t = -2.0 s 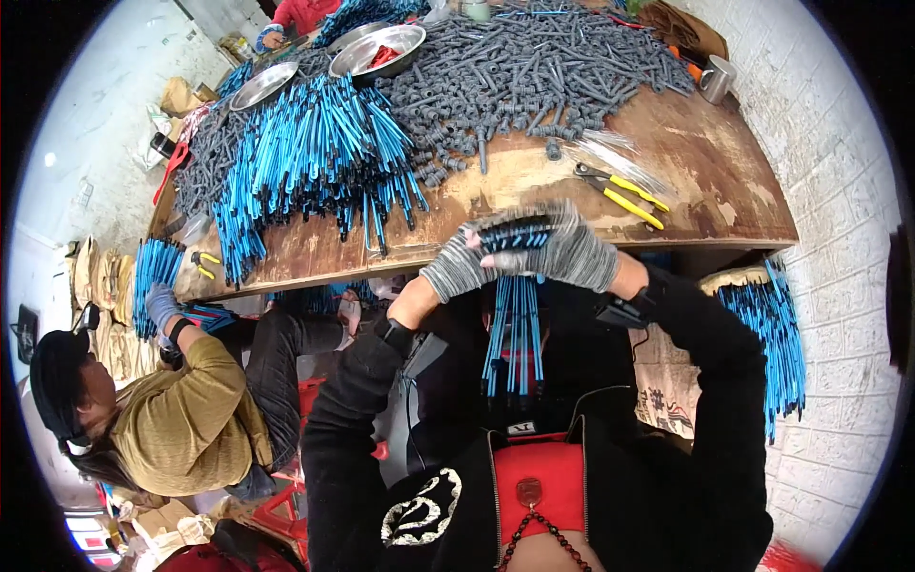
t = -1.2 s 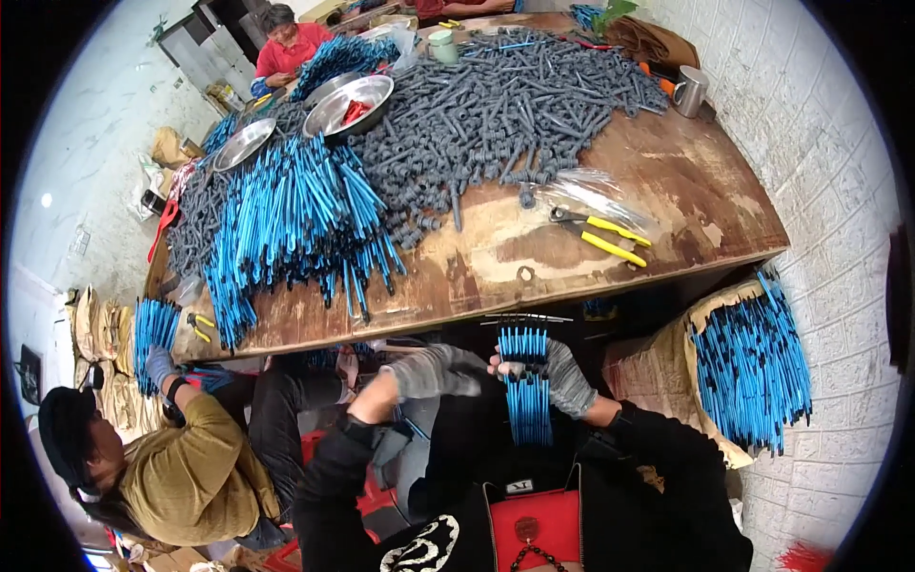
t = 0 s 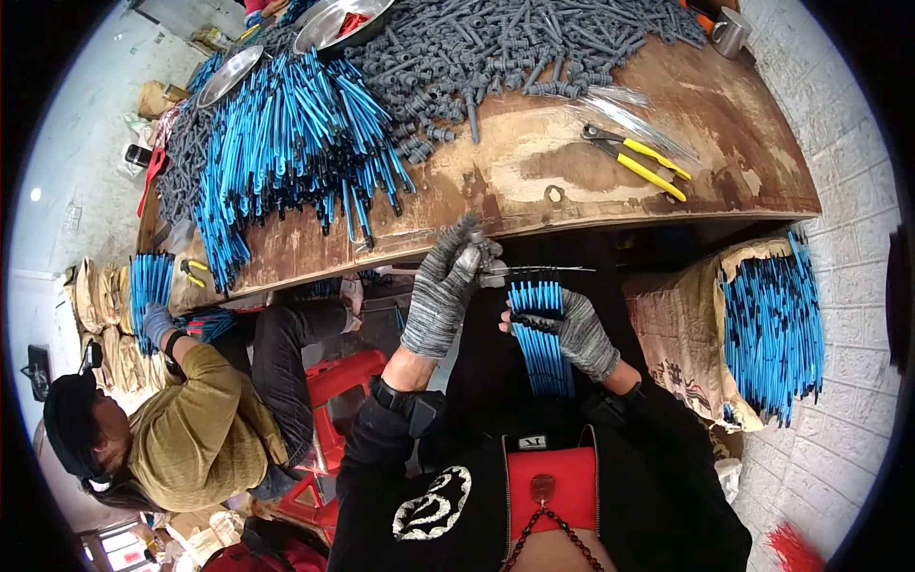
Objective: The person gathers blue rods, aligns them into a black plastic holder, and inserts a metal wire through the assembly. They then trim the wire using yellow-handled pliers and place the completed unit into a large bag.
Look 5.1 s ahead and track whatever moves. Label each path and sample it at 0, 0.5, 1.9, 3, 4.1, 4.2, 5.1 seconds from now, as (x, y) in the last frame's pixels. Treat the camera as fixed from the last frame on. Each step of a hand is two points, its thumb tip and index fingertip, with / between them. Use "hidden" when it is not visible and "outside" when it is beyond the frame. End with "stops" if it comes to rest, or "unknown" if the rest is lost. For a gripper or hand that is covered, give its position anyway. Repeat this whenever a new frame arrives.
bundle of blue rods threaded with wire: (542, 337) (533, 331) (531, 325) (527, 327) (522, 328) (522, 326) (513, 333)
short grey plastic hub: (490, 269) (484, 259) (482, 248) (483, 252) (485, 252) (483, 249) (475, 259)
left hand: (475, 252)/(476, 225) (474, 259)/(480, 234) (500, 270)/(483, 237) (482, 267)/(478, 238) (469, 265)/(483, 237) (473, 264)/(480, 238) (462, 276)/(466, 246)
right hand: (527, 315)/(514, 295) (518, 310)/(504, 294) (511, 302)/(502, 292) (524, 293)/(527, 270) (521, 294)/(523, 268) (523, 294)/(523, 269) (509, 312)/(502, 293)

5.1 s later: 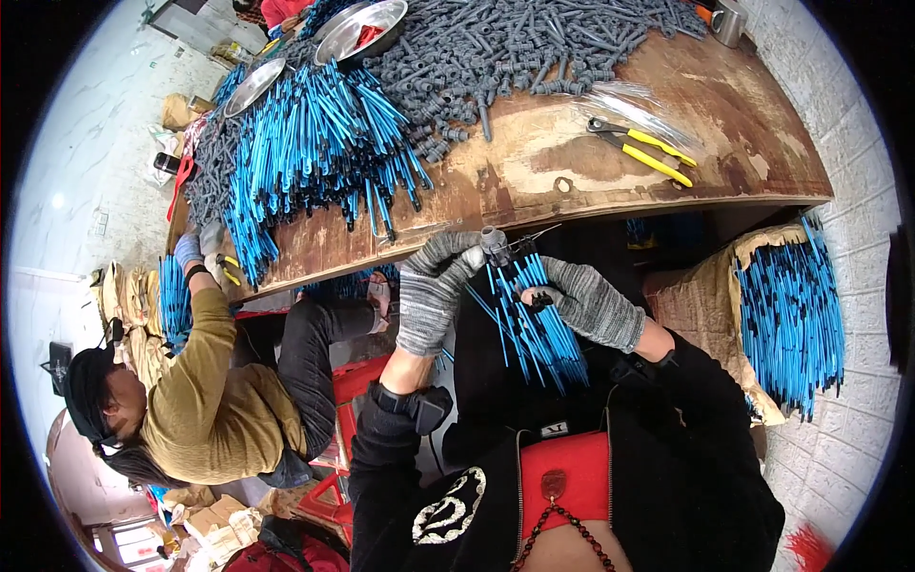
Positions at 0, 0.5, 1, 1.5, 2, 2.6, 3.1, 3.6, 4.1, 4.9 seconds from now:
bundle of blue rods threaded with wire: (532, 317) (536, 335) (542, 335) (541, 341) (530, 325) (534, 336) (535, 348) (521, 361) (460, 396) (521, 337)
short grey plastic hub: (493, 243) (487, 265) (491, 265) (492, 267) (484, 258) (495, 268) (495, 287) (478, 294) (391, 381) (464, 289)
left hand: (483, 262)/(487, 235) (505, 277)/(491, 258) (506, 274)/(493, 258) (503, 279)/(492, 260) (498, 275)/(485, 251) (514, 292)/(506, 260) (511, 303)/(507, 275) (498, 315)/(497, 287) (437, 390)/(424, 372) (507, 296)/(499, 289)
right hand: (529, 298)/(523, 281) (527, 312)/(519, 294) (529, 307)/(529, 296) (530, 317)/(536, 295) (521, 303)/(527, 292) (527, 320)/(523, 307) (538, 330)/(535, 312) (519, 346)/(516, 333) (460, 385)/(455, 368) (582, 277)/(586, 262)

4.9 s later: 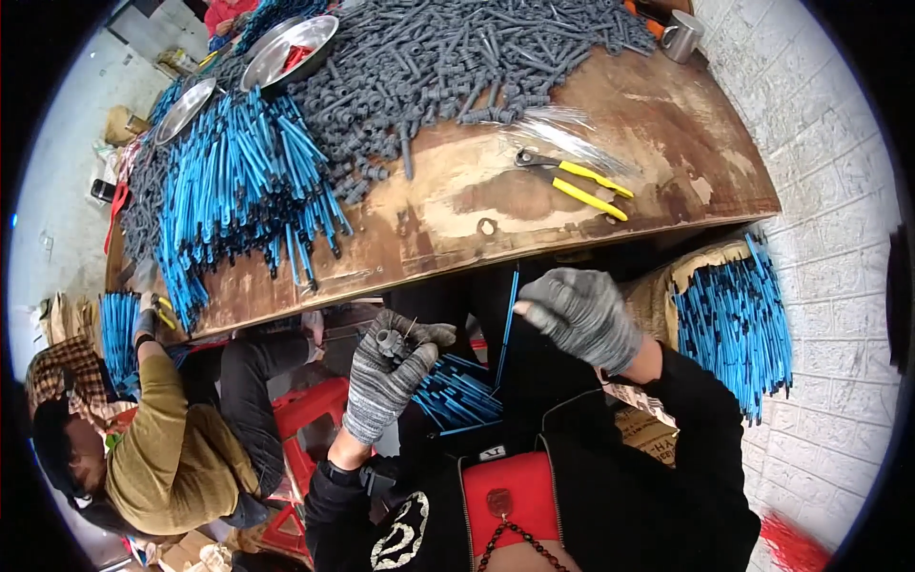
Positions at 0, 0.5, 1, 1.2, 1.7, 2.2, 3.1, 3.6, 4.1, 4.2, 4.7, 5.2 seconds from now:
bundle of blue rods threaded with wire: (452, 389) (440, 416) (461, 426) (471, 417) (453, 415) (466, 453) (458, 448) (459, 444) (462, 433) (463, 432) (462, 435) (477, 478)
short grey plastic hub: (390, 343) (389, 366) (393, 382) (406, 367) (401, 364) (429, 410) (413, 399) (420, 395) (420, 376) (422, 376) (421, 376) (457, 430)
yellow-handled pliers: (569, 179) (569, 179) (569, 179) (577, 171) (579, 274) (512, 467) (503, 398) (504, 379) (504, 370) (504, 368) (497, 377) (531, 439)
left hand: (435, 348)/(427, 340) (433, 377)/(428, 354) (440, 384)/(433, 373) (449, 373)/(442, 366) (445, 373)/(439, 359) (472, 423)/(458, 401) (460, 413)/(445, 397) (464, 405)/(448, 394) (461, 383)/(445, 375) (462, 382)/(445, 372) (470, 391)/(449, 376) (502, 465)/(493, 408)
right hand: (513, 322)/(517, 306) (454, 390)/(440, 373) (517, 344)/(506, 331) (575, 205)/(590, 174) (573, 293)/(549, 292) (529, 465)/(512, 458) (519, 398)/(475, 364) (543, 352)/(480, 335) (542, 348)/(488, 316) (541, 344)/(488, 313) (536, 349)/(486, 320) (545, 476)/(522, 426)

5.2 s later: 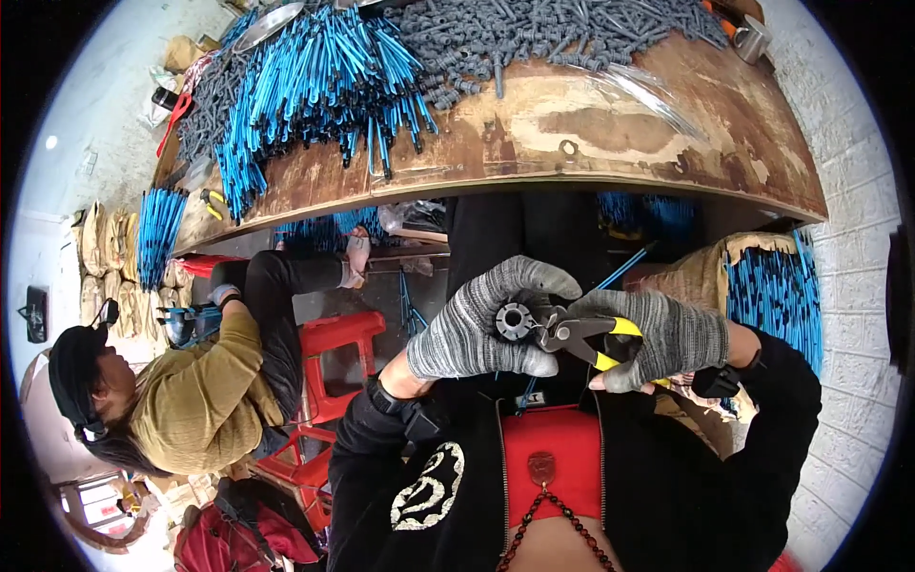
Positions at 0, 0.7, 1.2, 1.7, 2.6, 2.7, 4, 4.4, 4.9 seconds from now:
bundle of blue rods threaded with wire: (526, 380) (531, 354) (519, 317) (518, 309) (522, 326) stops
short grey plastic hub: (513, 320) (522, 296) (495, 260) (491, 250) (503, 272) (505, 271) (472, 283) (477, 272) (485, 279)
yellow-handled pliers: (590, 337) (604, 341) (581, 279) (574, 257) (585, 293) (586, 293) (571, 296) (577, 285) (569, 289)
left hand: (556, 366)/(553, 303) (559, 343)/(568, 285) (552, 308)/(551, 257) (548, 297)/(540, 237) (558, 313)/(555, 272) (558, 314)/(555, 272) (536, 315)/(519, 273) (534, 301)/(525, 264) (538, 308)/(527, 267)
right hand: (596, 392)/(574, 340) (620, 375)/(581, 353) (601, 303)/(585, 265) (596, 301)/(585, 245) (587, 317)/(594, 331) (587, 316)/(594, 330) (577, 313)/(569, 295) (595, 303)/(573, 267) (582, 306)/(561, 252)

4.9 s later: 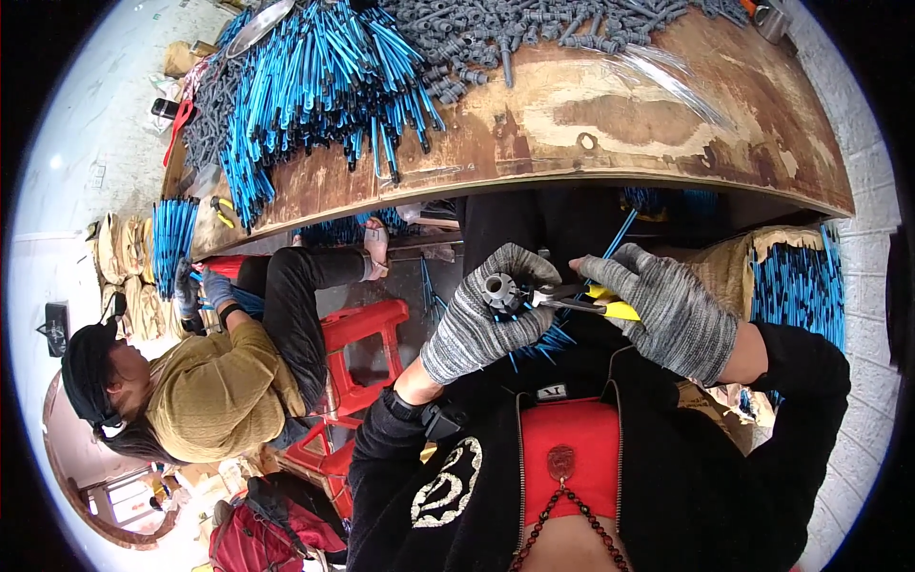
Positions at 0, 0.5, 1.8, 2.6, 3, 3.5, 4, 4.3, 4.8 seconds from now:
bundle of blue rods threaded with wire: (538, 337) (539, 333) (523, 325) (523, 341) (523, 347) (544, 351) (400, 317) (499, 296) (540, 324)
short grey plastic hub: (500, 290) (511, 270) (509, 262) (492, 288) (509, 302) (527, 299) (234, 283) hidden hidden
yellow-handled pliers: (589, 300) (599, 283) (584, 267) (575, 309) (601, 329) (616, 327) (648, 119) (662, 110) (662, 110)
left hand: (556, 321)/(545, 277) (575, 328)/(559, 258) (568, 325)/(560, 254) (550, 336)/(542, 288) (561, 357)/(558, 307) (578, 352)/(573, 310) (256, 258)/(276, 243) (387, 234)/(399, 235) (479, 282)/(486, 269)
right hand: (602, 316)/(580, 261) (609, 321)/(601, 259) (612, 325)/(603, 273) (584, 331)/(592, 314) (598, 347)/(623, 365) (608, 353)/(641, 333) (632, 159)/(649, 114) (520, 315)/(497, 245) (521, 365)/(514, 299)

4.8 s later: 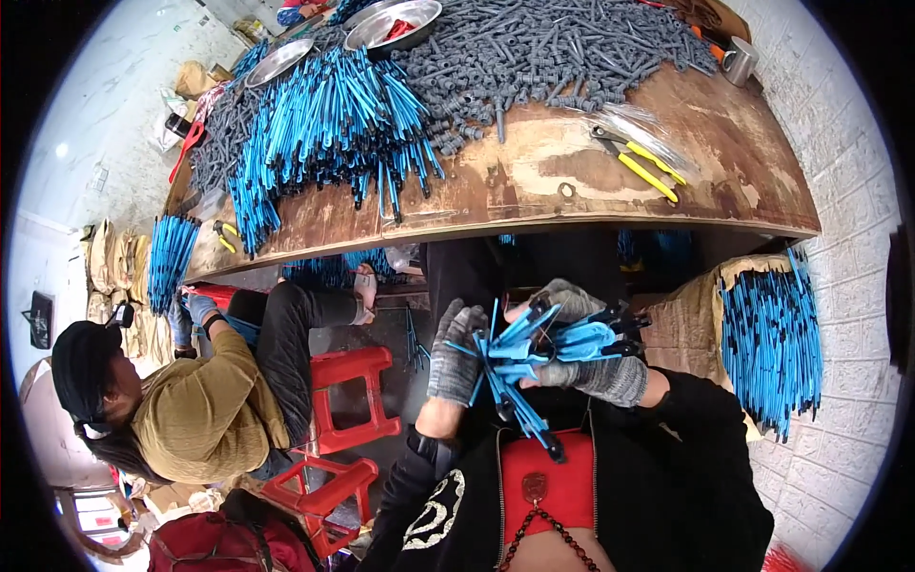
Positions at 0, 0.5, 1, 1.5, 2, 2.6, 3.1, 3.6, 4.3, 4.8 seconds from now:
bundle of blue rods threaded with wire: (529, 350) (519, 386) (515, 404) (532, 365) (538, 320) (511, 290) (498, 302) (551, 382) (567, 376) (560, 376)
long grey plastic tube: hidden hidden hidden hidden hidden hidden (532, 101) (551, 335) (564, 346) (559, 350)
left hand: (472, 317)/(478, 306) (499, 393)/(506, 358) (493, 397)/(505, 395) (511, 374)/(524, 352) (537, 330)/(534, 308) (494, 295)/(510, 274) (491, 318)/(506, 297) (540, 397)/(544, 375) (553, 385)/(559, 348) (542, 386)/(546, 350)
right hand: (514, 377)/(508, 318) (521, 413)/(503, 360) (526, 422)/(520, 376) (539, 378)/(542, 349) (542, 320)/(539, 293) (533, 106)/(529, 101) (554, 97)/(541, 89) (560, 333)/(554, 331) (579, 345)/(568, 337) (569, 340)/(562, 337)

